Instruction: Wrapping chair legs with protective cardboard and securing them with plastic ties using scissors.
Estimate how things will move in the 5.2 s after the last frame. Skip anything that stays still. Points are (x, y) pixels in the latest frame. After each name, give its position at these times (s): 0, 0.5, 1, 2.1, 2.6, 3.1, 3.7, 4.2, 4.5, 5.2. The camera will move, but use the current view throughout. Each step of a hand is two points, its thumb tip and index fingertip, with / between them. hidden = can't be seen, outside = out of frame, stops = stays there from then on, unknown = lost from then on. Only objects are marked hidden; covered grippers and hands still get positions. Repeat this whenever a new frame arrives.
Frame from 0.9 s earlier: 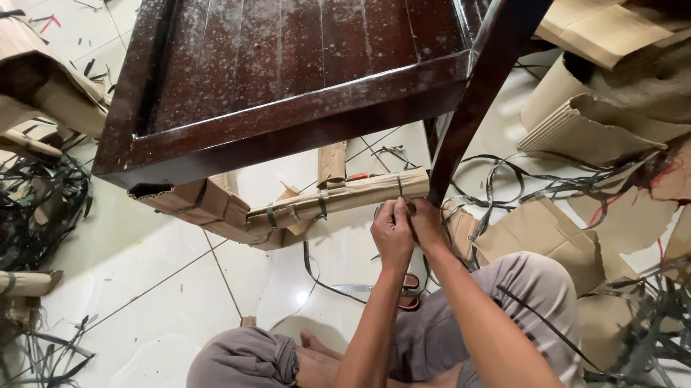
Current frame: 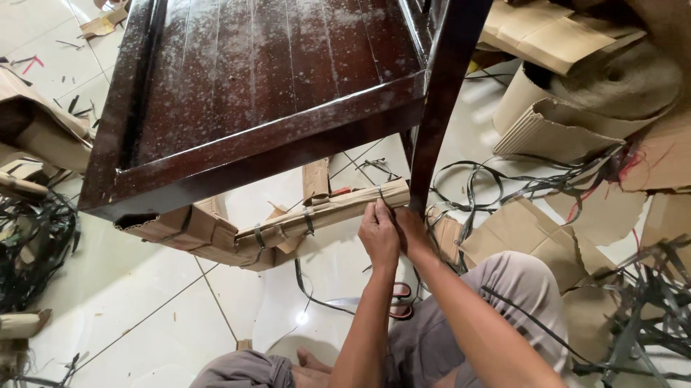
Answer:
black plastic tie strip: (387, 206) (387, 210) (386, 218) (384, 216) (380, 220) stops
left hand: (377, 202)/(385, 219) (381, 204)/(388, 221) (368, 216)/(383, 228) (384, 222)/(387, 230) (387, 224)/(388, 227) (373, 229)/(365, 219) (376, 219)/(375, 221) stops
right hand: (387, 214)/(387, 222) (390, 211)/(383, 214) (384, 221)/(387, 229) (393, 226)/(385, 214) (385, 216)/(383, 212) (378, 221)/(377, 219) (376, 220)/(373, 218) (384, 218)/(385, 220) (385, 223)/(385, 222) (382, 221)/(378, 215)

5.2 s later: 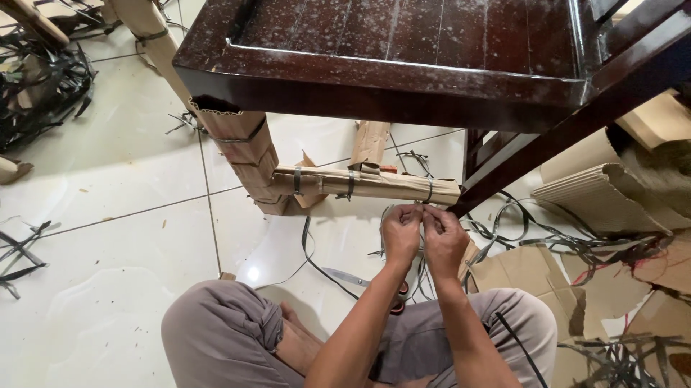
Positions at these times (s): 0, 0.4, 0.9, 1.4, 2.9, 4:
right hand: (425, 213)/(425, 206) (423, 216)/(419, 209) (422, 215)/(423, 212) (427, 212)/(427, 210) (431, 209)/(424, 217) (423, 206)/(415, 215)

